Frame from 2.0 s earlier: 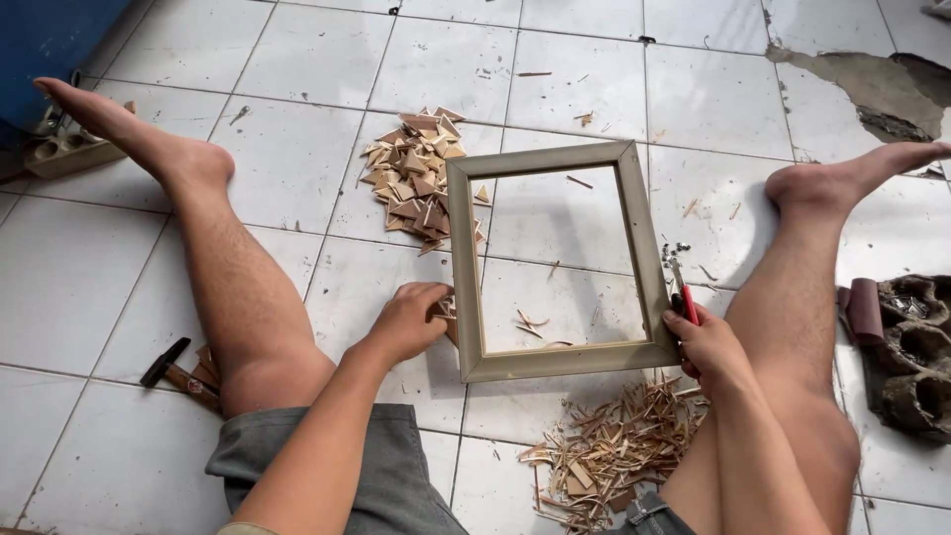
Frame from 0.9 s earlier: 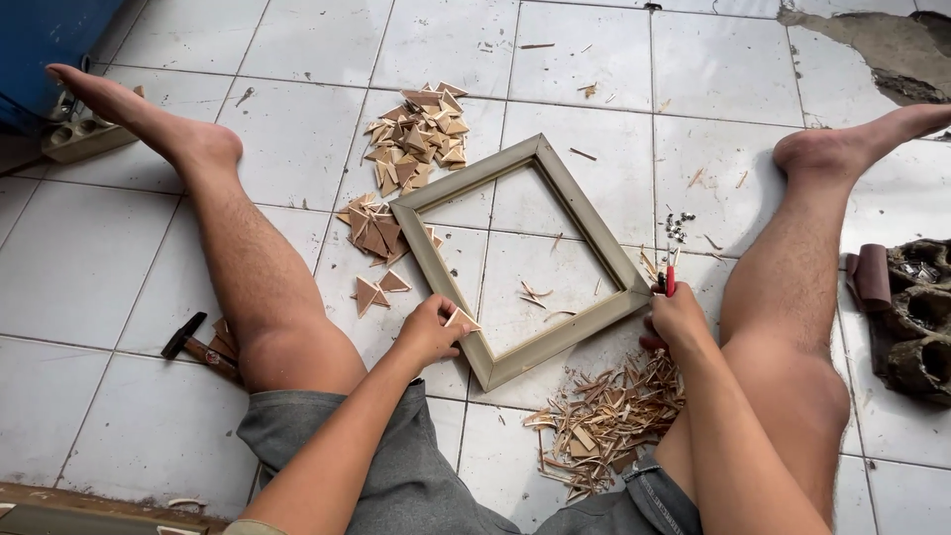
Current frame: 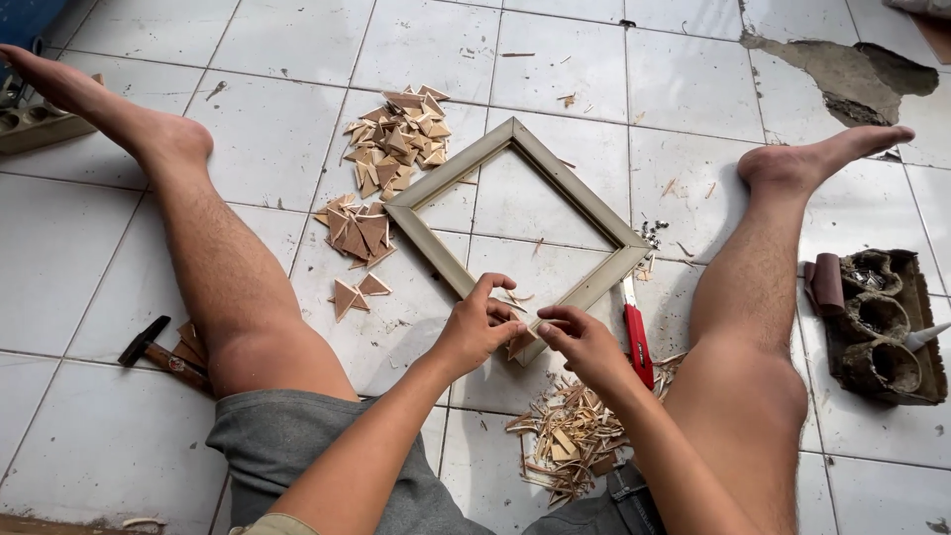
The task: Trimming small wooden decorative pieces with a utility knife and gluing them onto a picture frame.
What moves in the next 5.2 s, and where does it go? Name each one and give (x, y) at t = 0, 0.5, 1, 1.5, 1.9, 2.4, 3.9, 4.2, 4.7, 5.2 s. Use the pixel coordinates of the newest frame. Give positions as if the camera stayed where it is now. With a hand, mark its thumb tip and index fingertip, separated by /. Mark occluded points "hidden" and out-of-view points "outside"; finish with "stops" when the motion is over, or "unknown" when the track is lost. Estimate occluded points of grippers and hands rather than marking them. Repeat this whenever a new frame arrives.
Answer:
small white glue bottle: (921, 339) (921, 339) (921, 339) (921, 339) outside outside (595, 354) (587, 355) (560, 360) (554, 358)
small brown wooden triangle: (522, 336) (537, 330) (532, 343) (546, 346) (546, 346) (546, 346) (546, 346) (545, 344) (502, 312) (495, 311)
left hand: (518, 329)/(510, 292) (524, 349)/(524, 329) (515, 339)/(522, 339) (508, 322)/(513, 316) (499, 333)/(506, 324) (548, 298)/(555, 287) (503, 313)/(518, 313) (541, 365)/(536, 338) (507, 329)/(492, 309) (500, 329)/(487, 308)
right hand: (545, 329)/(546, 316) (550, 339)/(560, 331) (547, 343)/(547, 333) (768, 267)/(765, 265) outside outside (583, 358)/(579, 347) (574, 364)/(575, 357) (554, 376)/(560, 365) (546, 371)/(553, 366)

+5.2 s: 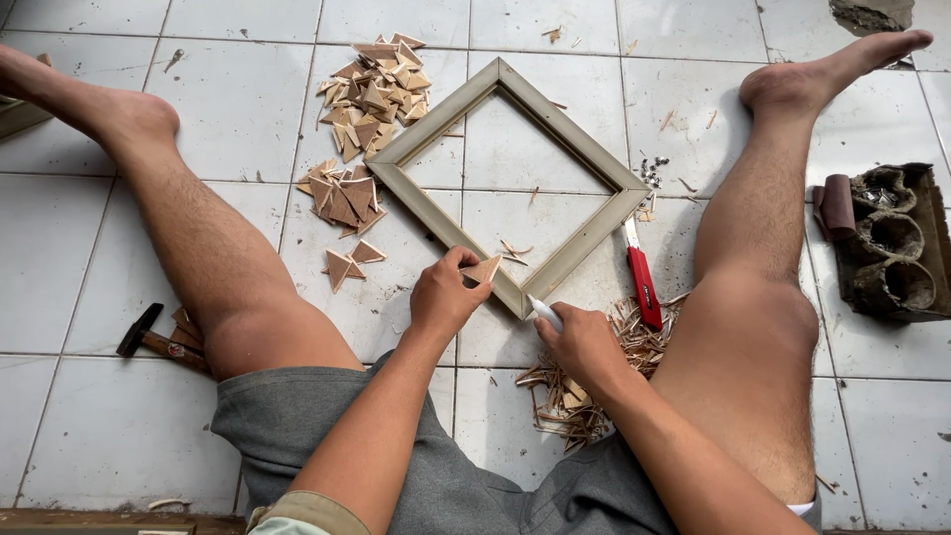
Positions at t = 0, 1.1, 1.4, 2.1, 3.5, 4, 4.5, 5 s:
small white glue bottle: (545, 312) (541, 315) (531, 314) (530, 318) (569, 285) stops
small brown wooden triangle: (483, 270) (482, 271) (482, 270) (481, 272) (516, 301) stops
left hand: (489, 288)/(474, 268) (489, 289)/(473, 267) (490, 289)/(474, 267) (488, 288)/(474, 267) (514, 319)/(512, 295) (509, 298)/(490, 286) (507, 299)/(476, 286) (495, 291)/(498, 311)
right hand: (537, 324)/(545, 319) (533, 327)/(541, 326) (525, 325)/(533, 324) (526, 327)/(530, 330) (557, 292)/(554, 294) (531, 298)/(554, 293) (526, 303)/(552, 294) (535, 298)/(557, 291)

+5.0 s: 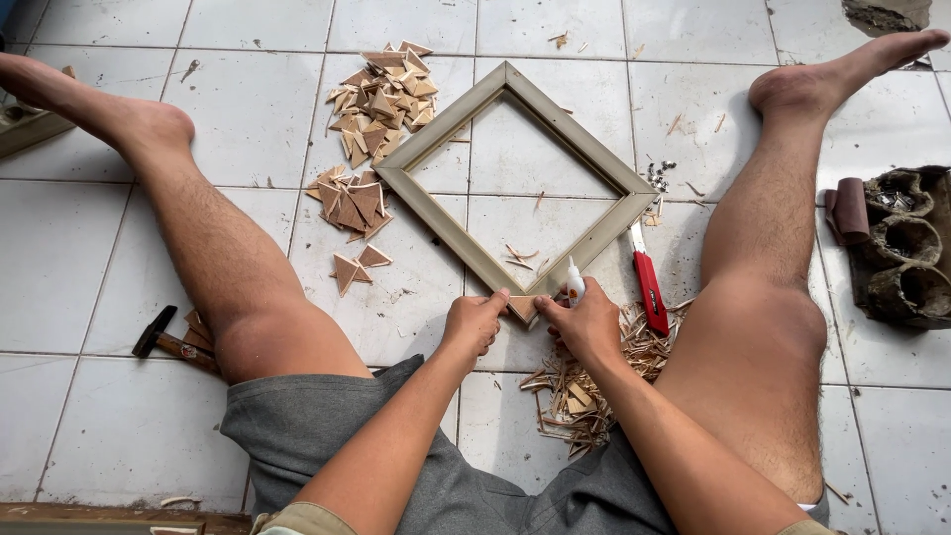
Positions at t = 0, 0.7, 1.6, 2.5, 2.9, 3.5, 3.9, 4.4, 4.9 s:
small white glue bottle: (575, 282) (584, 285) (602, 275) (586, 281) (592, 281) (596, 278) (594, 276) (592, 274) (564, 305)
small brown wooden triangle: (522, 308) (528, 303) (526, 298) (524, 300) (526, 297) (529, 301) (527, 303) (527, 300) (504, 293)
left hand: (502, 294)/(505, 314) (516, 294)/(510, 308) (526, 284)/(508, 319) (520, 278)/(512, 321) (515, 265)/(514, 315) (526, 281)/(511, 316) (527, 285)/(515, 318) (529, 287)/(523, 316) (515, 284)/(506, 309)
right hand: (542, 301)/(564, 295) (540, 298)/(570, 293) (563, 267)/(588, 273) (543, 281)/(576, 278) (545, 277)/(579, 277) (550, 272)/(586, 274) (547, 276)/(584, 272) (543, 275)/(582, 272) (555, 306)/(555, 315)

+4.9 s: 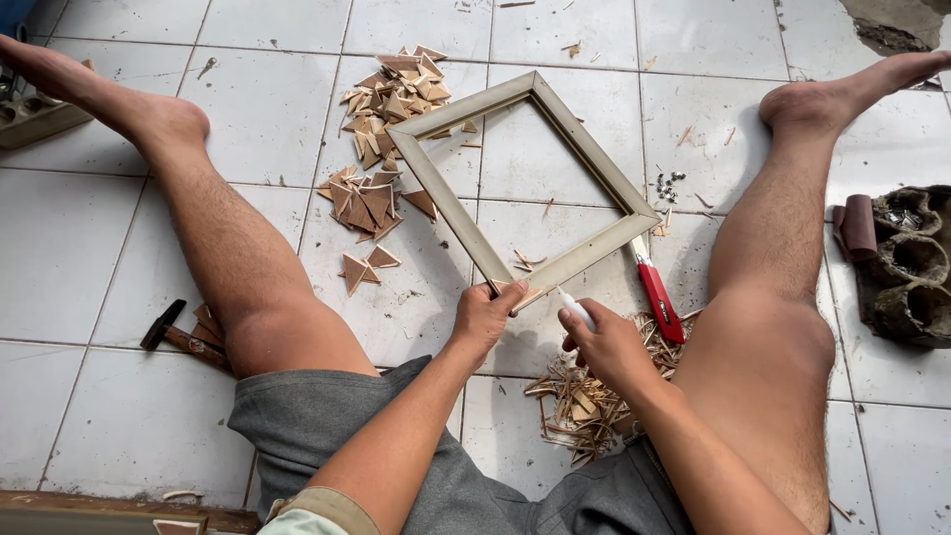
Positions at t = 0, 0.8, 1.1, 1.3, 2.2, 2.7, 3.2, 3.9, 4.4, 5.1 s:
grey-green picture frame: (523, 187) (526, 190) (524, 189) (522, 192) (519, 190) (518, 190) (518, 177) (569, 155) (552, 167) (528, 169)
small white glue bottle: (575, 309) (567, 317) (566, 316) (584, 273) (517, 268) (515, 268) (665, 221) (713, 245) (623, 279) (609, 281)
small brown wooden triangle: (516, 296) (520, 298) (518, 297) (509, 299) (500, 292) (500, 290) (492, 269) (478, 206) (408, 173) (408, 173)
left hand: (526, 287)/(516, 312) (526, 292)/(515, 314) (527, 291)/(517, 313) (526, 292)/(516, 315) (522, 292)/(516, 315) (522, 291)/(516, 315) (506, 270)/(498, 295) (485, 207)/(469, 226) (397, 198)/(395, 205) (396, 272)/(395, 267)
right hand: (566, 309)/(566, 319) (554, 320)/(557, 324) (554, 318)/(559, 322) (570, 276)/(567, 281) (527, 272)/(513, 264) (525, 270)/(512, 265) (636, 222)/(650, 217) (676, 221)/(704, 234) (587, 271)/(609, 268) (572, 281)/(581, 274)

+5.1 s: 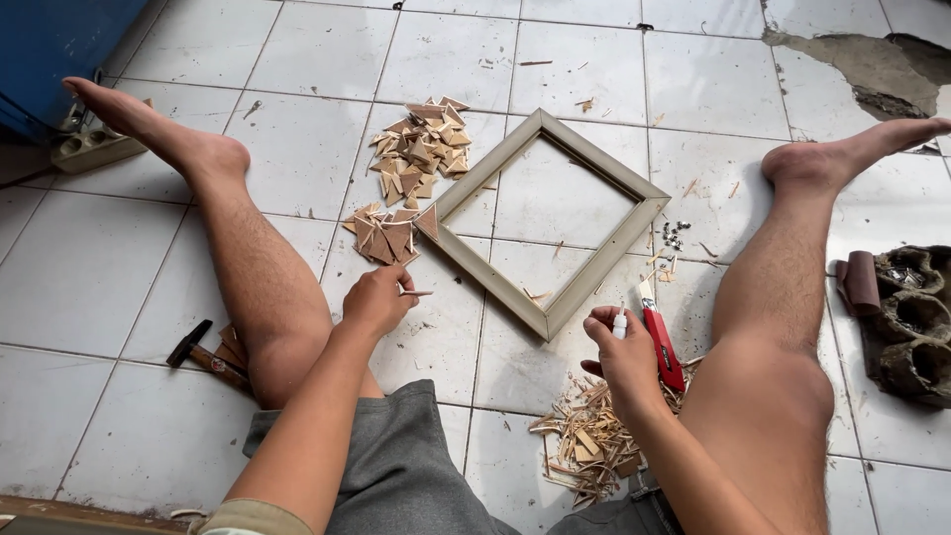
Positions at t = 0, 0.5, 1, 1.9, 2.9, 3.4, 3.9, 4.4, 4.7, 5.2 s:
small white glue bottle: (620, 325) (593, 326) (594, 327) (583, 321) (583, 322) (593, 323) (604, 321) (598, 325) (574, 345) (571, 343)
small brown wooden triangle: (413, 293) (554, 310) (569, 309) (551, 317) (549, 319) (553, 323) (552, 322) stops
left hand: (413, 304)/(412, 299) (545, 313)/(543, 299) (548, 318)/(549, 321) (544, 328)/(542, 315) (546, 329)/(544, 317) (545, 328)/(557, 319) (543, 329)/(556, 318) (541, 331)/(554, 319) stops
right hand: (583, 323)/(592, 316) (560, 320)/(565, 325) (571, 322)/(572, 325) (562, 325)/(566, 308) (560, 323)/(564, 309) (577, 322)/(589, 300) (593, 312)/(607, 281) (583, 324)/(592, 314) (561, 348)/(570, 342) (560, 351)/(569, 347)

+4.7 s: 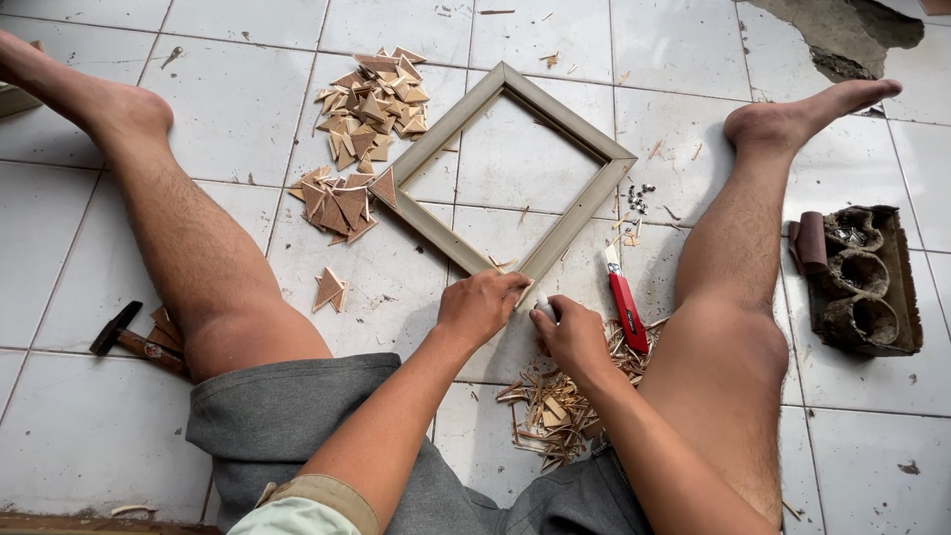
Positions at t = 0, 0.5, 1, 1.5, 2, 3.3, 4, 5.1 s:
small white glue bottle: (545, 309) (543, 307) (541, 303) (548, 309) (540, 311) (520, 304) (560, 295) (564, 275)
left hand: (511, 296)/(524, 284) (507, 298)/(521, 285) (506, 298)/(521, 284) (510, 296)/(521, 288) (511, 278)/(530, 280) (514, 286)/(528, 278) (516, 287)/(528, 281) (482, 273)/(486, 287)
right hand: (533, 313)/(542, 306) (532, 315)/(541, 311) (530, 311)/(538, 305) (538, 317)/(543, 308) (532, 325)/(535, 315) (514, 312)/(522, 312) (550, 298)/(550, 300) (530, 280)/(553, 283)

